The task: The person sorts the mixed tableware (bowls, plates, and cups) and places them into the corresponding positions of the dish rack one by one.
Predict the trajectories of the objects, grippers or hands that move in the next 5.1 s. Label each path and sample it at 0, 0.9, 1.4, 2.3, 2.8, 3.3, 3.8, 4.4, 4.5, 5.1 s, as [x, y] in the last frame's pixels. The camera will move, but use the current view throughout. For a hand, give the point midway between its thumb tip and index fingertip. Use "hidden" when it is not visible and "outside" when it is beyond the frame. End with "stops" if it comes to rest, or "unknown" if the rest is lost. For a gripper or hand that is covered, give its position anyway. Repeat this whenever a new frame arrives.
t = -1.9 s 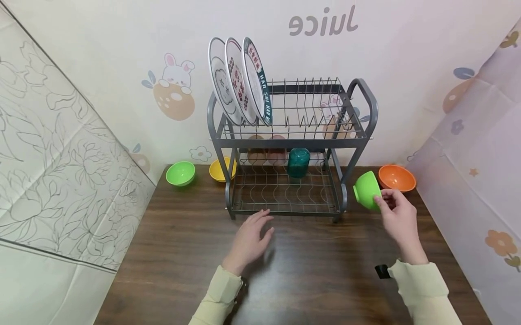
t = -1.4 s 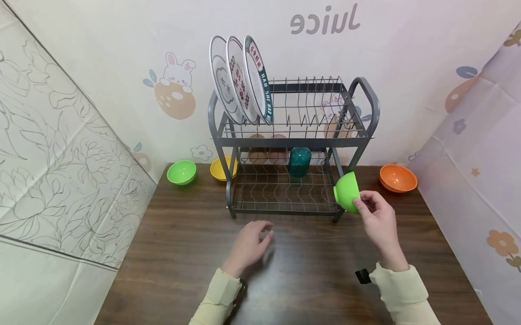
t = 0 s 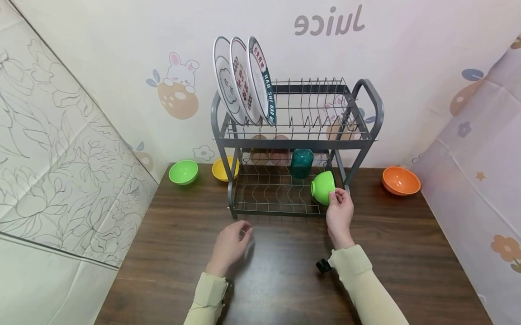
orange plastic bowl: [401, 181] [401, 181] [401, 181] [402, 179] [401, 179] [397, 185] [380, 210] [328, 246] [314, 248] [285, 254]
left hand: [259, 230] [260, 232] [260, 232] [269, 238] [284, 248] [278, 245] [264, 240] [266, 236] [275, 238] [297, 250]
right hand: [342, 191] [338, 206] [341, 205] [399, 187] [401, 191] [398, 194] [387, 216] [338, 244] [326, 248] [298, 254]

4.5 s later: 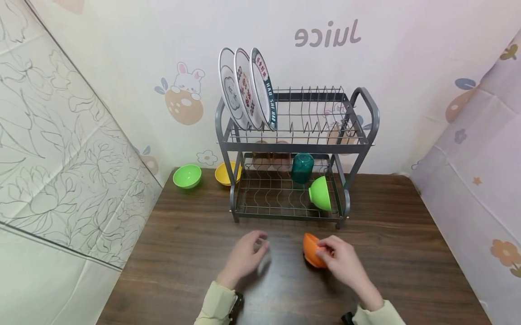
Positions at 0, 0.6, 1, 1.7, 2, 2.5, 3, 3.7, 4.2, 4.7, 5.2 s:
orange plastic bowl: [314, 251] [286, 256] [287, 243] [300, 198] [301, 195] [310, 194] [309, 196] [307, 193] stops
teal translucent cup: [302, 168] [302, 168] [302, 168] [302, 168] [302, 168] [302, 168] [302, 168] [303, 162] [307, 157] stops
left hand: [276, 241] [297, 252] [294, 242] [308, 204] [316, 202] [323, 206] [326, 191] [311, 177] [312, 175] [308, 176] [277, 196]
right hand: [325, 251] [298, 256] [310, 246] [335, 249] [336, 249] [339, 250] [340, 251] [343, 251] [346, 251] [349, 251] [370, 242]

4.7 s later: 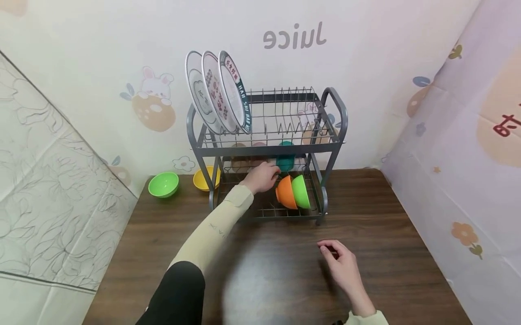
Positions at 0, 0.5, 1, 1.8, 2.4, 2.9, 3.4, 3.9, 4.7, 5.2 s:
yellow plastic bowl: [206, 179] [206, 179] [206, 179] [205, 179] [189, 193] [176, 234] [236, 259] [268, 251] [274, 221] [271, 199]
left hand: [287, 176] [256, 199] [196, 204] [214, 193] [204, 203] [192, 244] [244, 273] [274, 264] [213, 250] [227, 253]
right hand: [329, 246] [348, 236] [374, 233] [382, 236] [330, 243] [293, 257] [273, 266] [283, 265] [296, 231] [290, 209]

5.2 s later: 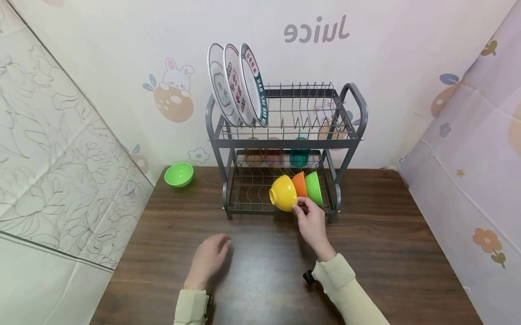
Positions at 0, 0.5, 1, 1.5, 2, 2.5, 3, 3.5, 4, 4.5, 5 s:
green plastic bowl: [179, 175] [179, 175] [179, 175] [179, 175] [179, 175] [179, 175] [179, 175] [180, 173] [182, 173] [178, 180] [192, 215]
left hand: [238, 243] [259, 250] [261, 254] [251, 250] [228, 237] [197, 211] [185, 189] [191, 182] [195, 186] [190, 191] [197, 219]
right hand: [302, 204] [300, 201] [302, 201] [304, 206] [318, 211] [354, 217] [378, 229] [399, 235] [398, 238] [360, 238] [341, 240]

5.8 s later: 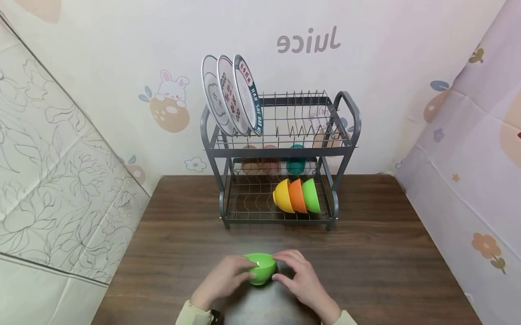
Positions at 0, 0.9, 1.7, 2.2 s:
green plastic bowl: [259, 268] [273, 250] [262, 225] [268, 206]
left hand: [265, 274] [249, 244] [231, 247] [235, 250]
right hand: [280, 269] [293, 263] [284, 241] [284, 223]

